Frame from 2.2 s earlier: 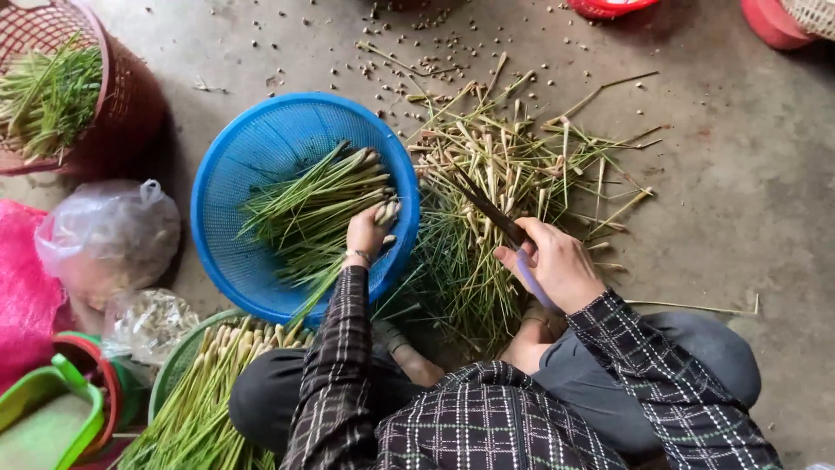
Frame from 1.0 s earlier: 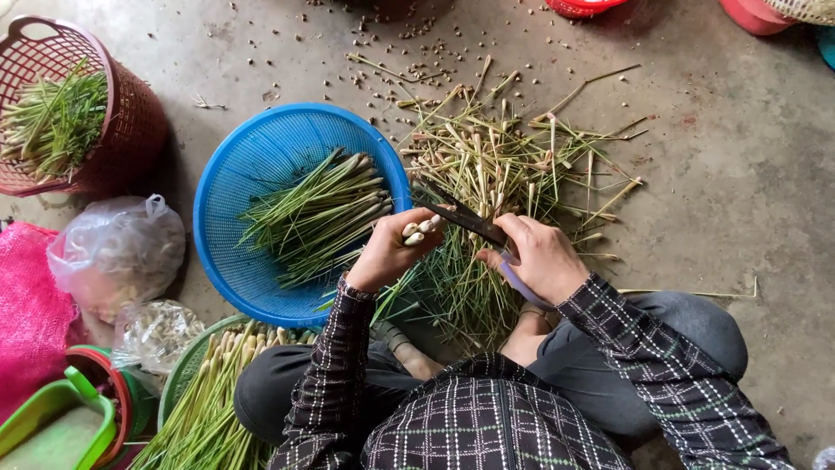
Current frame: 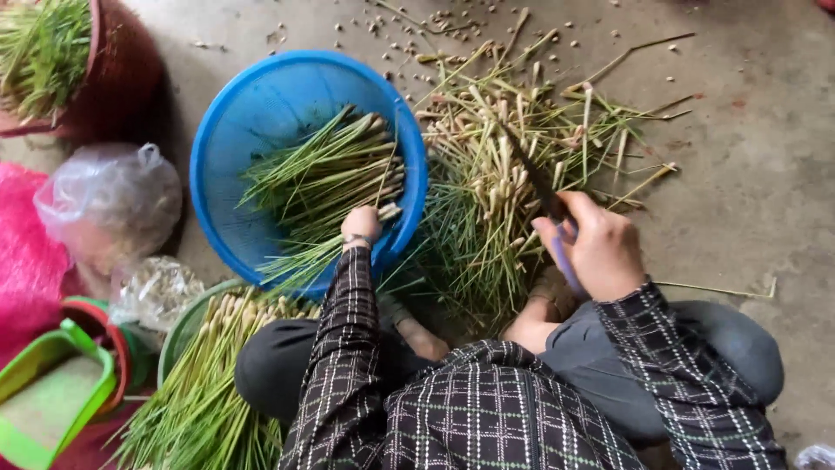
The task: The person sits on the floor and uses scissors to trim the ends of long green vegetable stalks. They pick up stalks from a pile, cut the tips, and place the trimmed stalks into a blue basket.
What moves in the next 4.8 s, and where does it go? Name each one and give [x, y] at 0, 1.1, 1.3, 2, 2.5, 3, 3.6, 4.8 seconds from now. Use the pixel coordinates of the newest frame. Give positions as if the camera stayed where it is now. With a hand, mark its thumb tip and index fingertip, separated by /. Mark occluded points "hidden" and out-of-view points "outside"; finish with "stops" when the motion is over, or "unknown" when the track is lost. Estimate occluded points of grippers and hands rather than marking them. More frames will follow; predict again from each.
scissors with purple handles: [551, 206] [512, 218] [518, 225] [540, 202] [531, 214] [540, 201] [530, 204] [695, 159]
bunch of lemongrass stalks: [339, 240] [422, 238] [420, 238] [452, 236] [457, 246] [448, 252] [458, 249] [318, 269]
left hand: [374, 221]/[377, 217] [454, 211]/[473, 196] [455, 214]/[469, 202] [488, 217]/[483, 217] [496, 248]/[482, 248] [484, 245]/[484, 241] [489, 244]/[490, 246] [281, 181]/[299, 162]
right hand: [540, 219]/[558, 200] [498, 244]/[512, 203] [502, 249]/[516, 219] [520, 222]/[531, 213] [520, 232]/[529, 222] [523, 232]/[526, 214] [511, 227]/[525, 216] [642, 177]/[627, 169]

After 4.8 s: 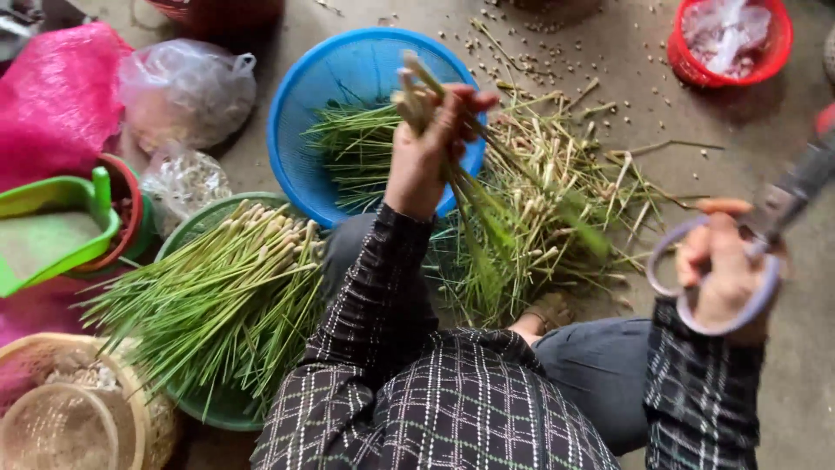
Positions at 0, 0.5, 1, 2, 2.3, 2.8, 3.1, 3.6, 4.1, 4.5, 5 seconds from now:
scissors with purple handles: [772, 215] [715, 225] [687, 229] [636, 231] [646, 232] [634, 199] [609, 224] [589, 199] [559, 209] [531, 207] [527, 214]
bunch of lemongrass stalks: [459, 176] [143, 308] [213, 293] [209, 287] [210, 295] [205, 283] stops
bunch of lemongrass stalks: hidden hidden hidden hidden hidden hidden hidden [399, 129] [395, 160] [436, 176] [446, 194]
left hand: [451, 101]/[468, 93] [214, 248]/[209, 245] [333, 251]/[299, 237] [270, 237]/[254, 217] [241, 290]/[230, 290] [276, 214]/[280, 204] [436, 189]/[443, 183] [462, 169]/[477, 169] [442, 161]/[440, 158] [494, 182]/[509, 156] [499, 195]/[509, 163]

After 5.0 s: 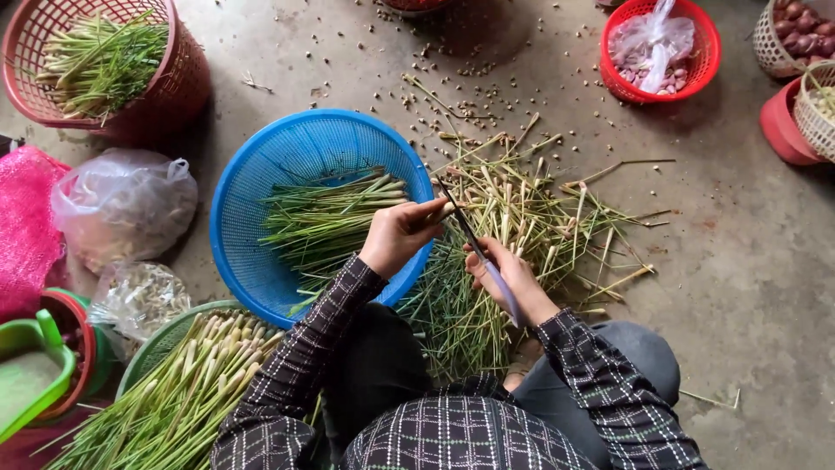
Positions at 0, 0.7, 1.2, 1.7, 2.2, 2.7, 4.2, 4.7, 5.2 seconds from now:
scissors with purple handles: [475, 244] [486, 225] [498, 220] [498, 218] [509, 219] [505, 230] [500, 232] [537, 225] [507, 227]
bunch of lemongrass stalks: [386, 248] [420, 264] [438, 260] [446, 259] [400, 211] [360, 248] [421, 254] [334, 217] [361, 205]
left hand: [443, 231]/[446, 200] [460, 255]/[460, 244] [463, 248]/[467, 244] [462, 243]/[461, 238] [442, 200]/[453, 181] [405, 226]/[404, 220] [472, 253]/[468, 247] [384, 203]/[380, 195] [413, 197]/[409, 182]
right hand: [463, 253]/[462, 247] [464, 243]/[470, 240] [475, 238]/[479, 230] [478, 234]/[480, 235] [486, 235]/[489, 221] [485, 248]/[489, 237] [476, 246]/[481, 238] [517, 234]/[532, 223] [489, 240]/[503, 226]

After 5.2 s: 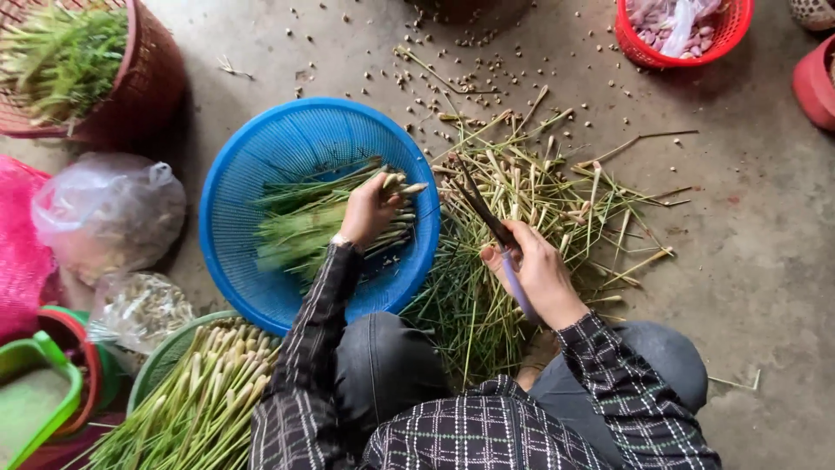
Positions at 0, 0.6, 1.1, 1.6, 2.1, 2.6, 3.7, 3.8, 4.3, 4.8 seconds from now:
scissors with purple handles: [500, 232] [486, 245] [494, 243] [523, 194] [509, 191] [629, 193] [550, 257] [555, 247] [558, 239] [525, 224]
bunch of lemongrass stalks: [346, 218] [380, 264] [405, 274] [418, 263] [400, 253] [159, 464] [178, 425] stops
left hand: [400, 202]/[395, 187] [438, 250]/[446, 233] [480, 273]/[460, 265] [485, 256]/[465, 240] [482, 239]/[461, 224] [231, 375]/[216, 372] [446, 260]/[429, 255] [444, 260]/[431, 264] [437, 254]/[429, 254] [437, 258]/[426, 240]
right hand: [481, 249]/[496, 230] [473, 264]/[487, 251] [473, 253]/[487, 245] [502, 230]/[502, 209] [483, 217]/[482, 211] [624, 161]/[615, 165] [519, 277]/[523, 253] [526, 270]/[529, 246] [531, 262]/[538, 236] [505, 246]/[511, 227]

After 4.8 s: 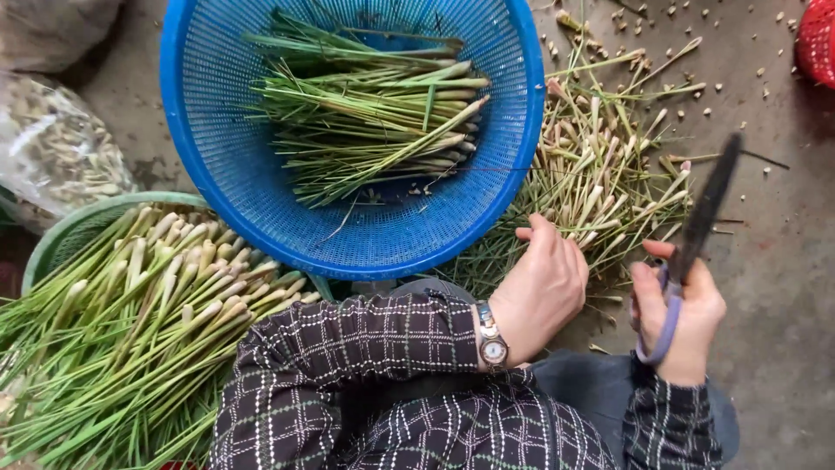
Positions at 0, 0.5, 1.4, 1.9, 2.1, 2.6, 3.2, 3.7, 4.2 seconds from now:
scissors with purple handles: [681, 261] [668, 253] [614, 282] [630, 334] [626, 333] [646, 290] [656, 268] [788, 326] [685, 286]
bunch of lemongrass stalks: hidden [396, 163] [532, 257] [568, 331] [552, 335] [553, 333] [513, 289] [375, 163] [352, 174]
left hand: [563, 263]/[552, 230] [522, 210]/[512, 219] [593, 240]/[611, 236] [624, 312]/[628, 300] [594, 319]/[610, 297] [590, 316]/[617, 274] [562, 273]/[574, 258] [431, 156]/[433, 140] [401, 185]/[404, 170]
right hand: [636, 272]/[652, 251] [626, 269]/[641, 245] [596, 296]/[591, 267] [612, 355]/[606, 329] [607, 349]/[611, 334] [596, 309]/[626, 280] [621, 292]/[659, 264] [765, 318]/[757, 313] [666, 302]/[659, 279]

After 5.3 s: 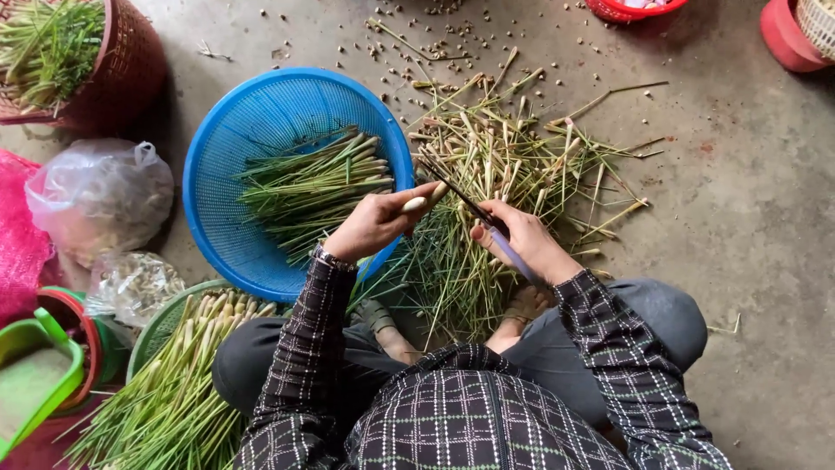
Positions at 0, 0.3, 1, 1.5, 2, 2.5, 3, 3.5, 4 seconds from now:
scissors with purple handles: [483, 217] [484, 217] [488, 201] [502, 201] [500, 192] [481, 196] [471, 207] [504, 187] [491, 196]
bunch of lemongrass stalks: [385, 228] [386, 234] [422, 242] [408, 193] [327, 237] [372, 199] [393, 217] [384, 218] [357, 189]
left hand: [420, 210]/[437, 185] [420, 218]/[435, 199] [457, 222]/[457, 227] [418, 171]/[415, 159] [374, 211]/[376, 211] [407, 184]/[412, 186] [427, 206]/[429, 198] [398, 168]/[406, 162] [393, 170]/[395, 173]
right hand: [472, 231]/[474, 213] [471, 233]/[486, 227] [471, 215]/[474, 213] [478, 215]/[479, 200] [481, 212]/[486, 201] [460, 212]/[474, 192] [459, 227]/[473, 208] [466, 207]/[479, 186] [468, 219]/[473, 200]

